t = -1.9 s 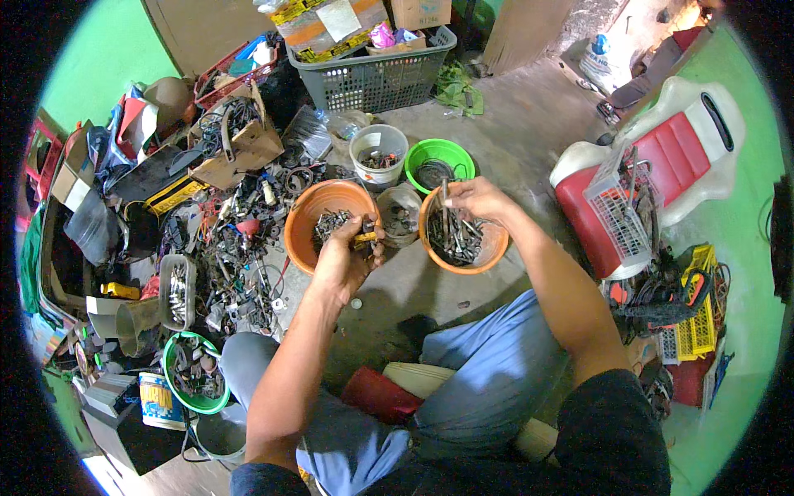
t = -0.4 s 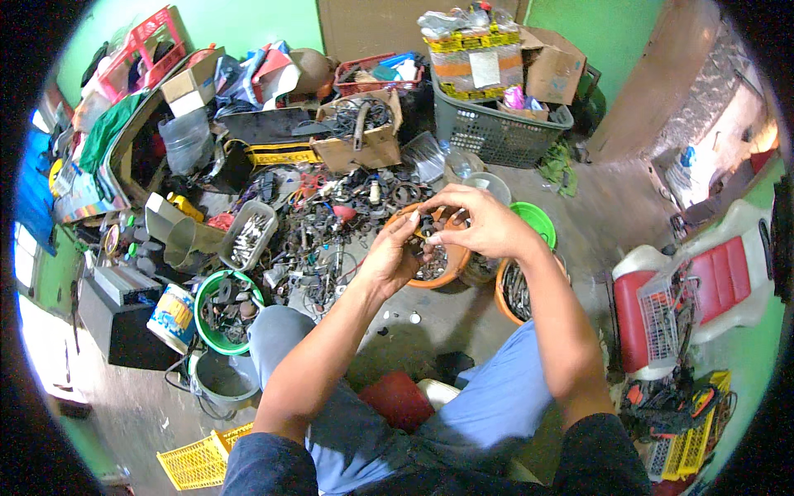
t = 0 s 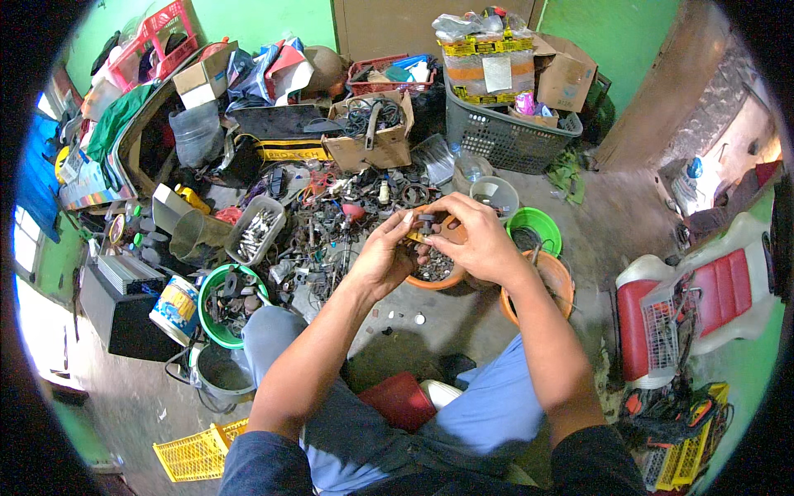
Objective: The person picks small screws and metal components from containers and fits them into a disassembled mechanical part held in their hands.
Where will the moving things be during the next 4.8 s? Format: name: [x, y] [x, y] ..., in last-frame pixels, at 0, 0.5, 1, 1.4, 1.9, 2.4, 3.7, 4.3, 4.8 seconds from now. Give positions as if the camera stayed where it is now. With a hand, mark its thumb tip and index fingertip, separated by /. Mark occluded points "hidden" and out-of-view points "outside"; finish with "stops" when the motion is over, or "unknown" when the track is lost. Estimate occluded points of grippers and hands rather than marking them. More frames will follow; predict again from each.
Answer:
small yellow mechanical part: [417, 237] [423, 235] [421, 235] [427, 229] [430, 233] [438, 219] [442, 207] stops
small dark metal piece: [428, 223] [452, 207] [476, 207] [503, 203] [525, 190] hidden hidden hidden hidden
left hand: [408, 213]/[423, 212] [413, 212]/[429, 216] [410, 212]/[430, 216] [415, 217]/[432, 212] [418, 218]/[437, 220] [425, 211]/[438, 212] [429, 202]/[434, 201] stops
right hand: [432, 239]/[433, 211] [446, 222]/[452, 188] [456, 215]/[461, 189] [478, 203]/[487, 186] [509, 182]/[508, 174] [512, 186]/[515, 179] [458, 203]/[462, 193] [451, 204]/[450, 202] [454, 193]/[454, 204]

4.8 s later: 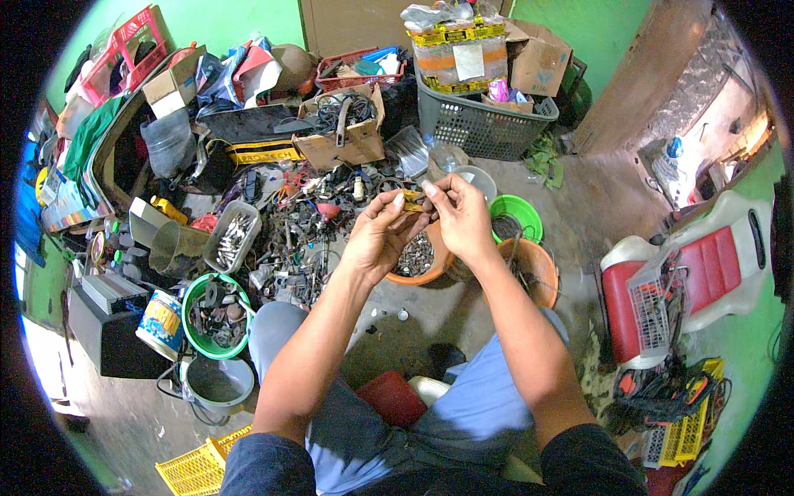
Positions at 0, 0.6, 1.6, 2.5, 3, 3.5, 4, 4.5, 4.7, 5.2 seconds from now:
small yellow mechanical part: [413, 201] [414, 201] [406, 199] [395, 208] [398, 211] [397, 207] [400, 210] [395, 210] [395, 209] [379, 201]
left hand: [398, 197]/[404, 194] [396, 197]/[409, 192] [388, 194]/[401, 194] [379, 202]/[390, 202] [383, 206]/[392, 204] [384, 206]/[392, 203] [386, 204]/[397, 201] [383, 204]/[395, 205] [383, 204]/[392, 204] [364, 196]/[374, 195]
right hand: [426, 186]/[428, 197] [436, 179]/[429, 197] [443, 178]/[438, 186] [410, 207]/[407, 193] [409, 212]/[411, 202] [404, 211]/[410, 202] [409, 208]/[413, 199] [408, 213]/[410, 205] [406, 214]/[410, 204] [434, 183]/[432, 184]

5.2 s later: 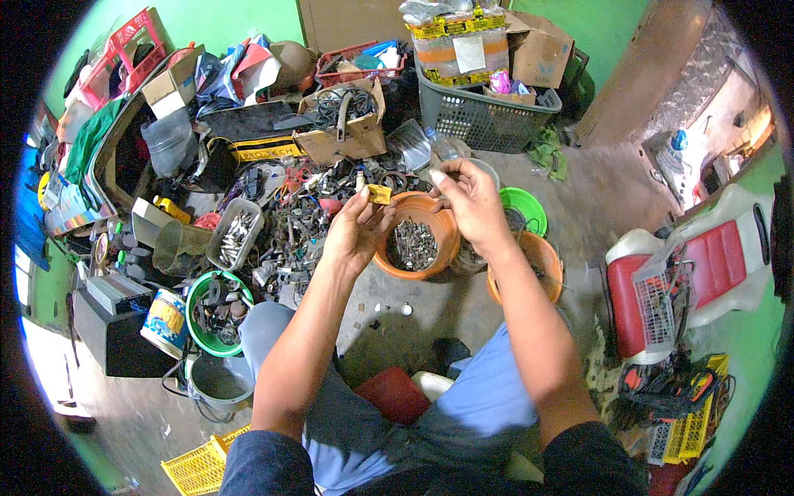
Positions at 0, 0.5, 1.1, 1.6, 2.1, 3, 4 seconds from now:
small yellow mechanical part: [378, 195] [379, 206] [388, 213] [400, 210] stops
left hand: [363, 190]/[373, 189] [371, 192]/[382, 192] [371, 199]/[387, 196] [384, 200]/[395, 193] [390, 198]/[399, 191] [390, 197]/[402, 192] [384, 196]/[394, 190]
right hand: [433, 176]/[432, 177] [447, 173]/[440, 175] [425, 188]/[425, 186] [405, 207]/[406, 198] [409, 198]/[413, 197] [415, 193]/[415, 197] [415, 187]/[414, 185]

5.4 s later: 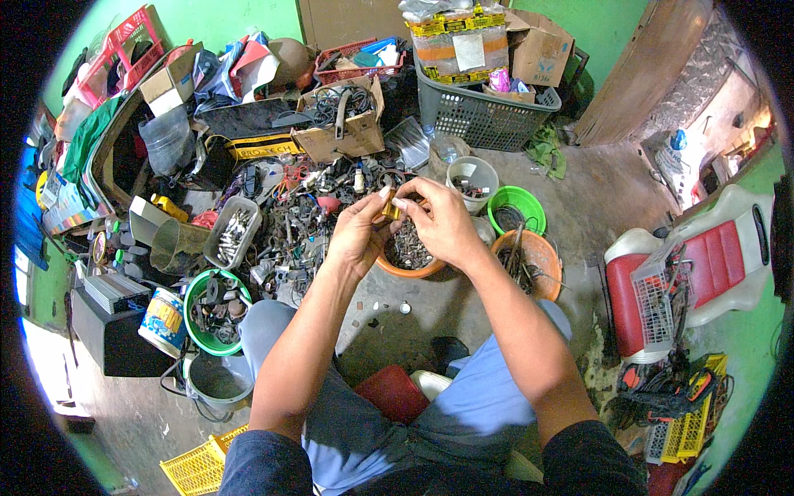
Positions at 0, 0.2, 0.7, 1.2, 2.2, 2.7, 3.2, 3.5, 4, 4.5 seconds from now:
small yellow mechanical part: [392, 208] [392, 209] [391, 208] [391, 204] [382, 202] [388, 201] [368, 227] [361, 262] [400, 314] [396, 307]
left hand: [381, 191]/[392, 191] [379, 193]/[391, 193] [378, 192]/[391, 194] [378, 191]/[390, 192] [373, 190]/[381, 189] [378, 194]/[387, 192] [359, 220]/[365, 218] [334, 264]/[341, 266] [366, 349]/[355, 352] [352, 341]/[337, 343]
right hand: [400, 203]/[401, 198] [399, 204]/[400, 199] [399, 204]/[397, 202] [398, 201]/[395, 201] [424, 204]/[428, 199] [399, 201]/[398, 194] [377, 229]/[379, 220] [363, 269]/[369, 255] [399, 316]/[405, 309] [392, 311]/[401, 298]

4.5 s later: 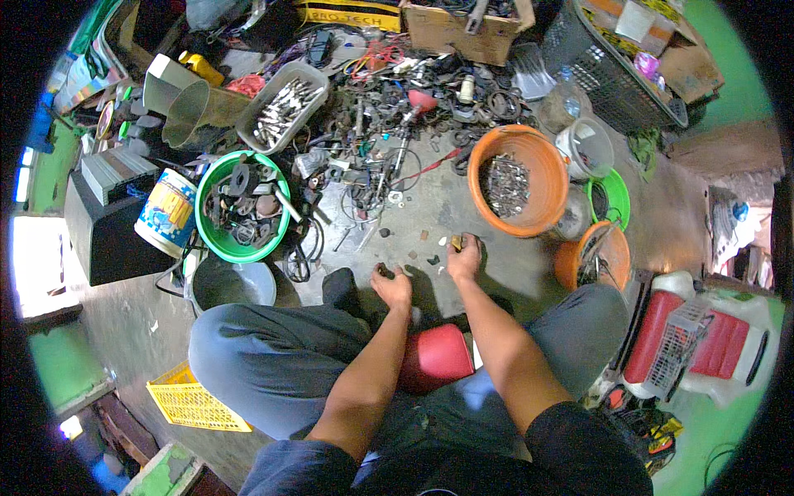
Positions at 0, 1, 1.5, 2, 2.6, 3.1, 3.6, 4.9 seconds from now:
bunch of scrap metal parts and wires: [370, 198] [370, 198] [375, 183] [370, 175] [368, 183] [380, 198] [405, 184] [448, 183]
left hand: [397, 268]/[377, 265] [362, 216]/[357, 211] [355, 197]/[347, 189] [358, 183]/[352, 174] [351, 186]/[348, 176] [359, 193]/[365, 186] [379, 178]/[389, 166] [429, 151]/[472, 113]
right hand: [450, 247]/[464, 235] [398, 192]/[408, 184] [394, 169]/[407, 152] [380, 158]/[387, 142] [373, 168]/[370, 162] [391, 190]/[379, 188] [426, 165]/[410, 162] [550, 162]/[504, 114]

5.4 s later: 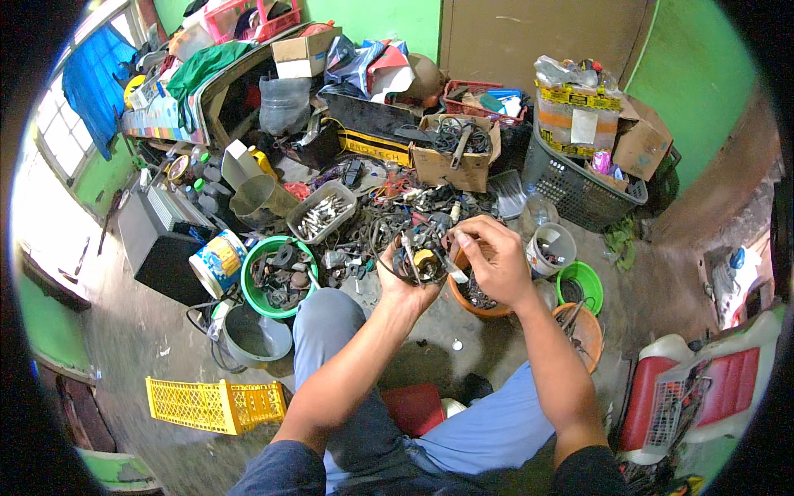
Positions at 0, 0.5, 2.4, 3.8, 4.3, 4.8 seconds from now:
bunch of scrap metal parts and wires: [416, 259] [432, 273] [424, 278] [418, 274] [419, 273] [442, 275]
small round metal fitting: hidden [467, 237] [491, 232] [538, 212] [537, 215] [561, 250]
left hand: [400, 237]/[424, 221] [422, 245]/[446, 230] [412, 247]/[439, 236] [407, 247]/[435, 235] [404, 245]/[437, 232] [430, 244]/[460, 236]
right hand: [466, 234]/[463, 230] [478, 249]/[473, 236] [481, 230]/[482, 225] [557, 201]/[541, 220] [547, 214]/[539, 211] [558, 253]/[551, 264]

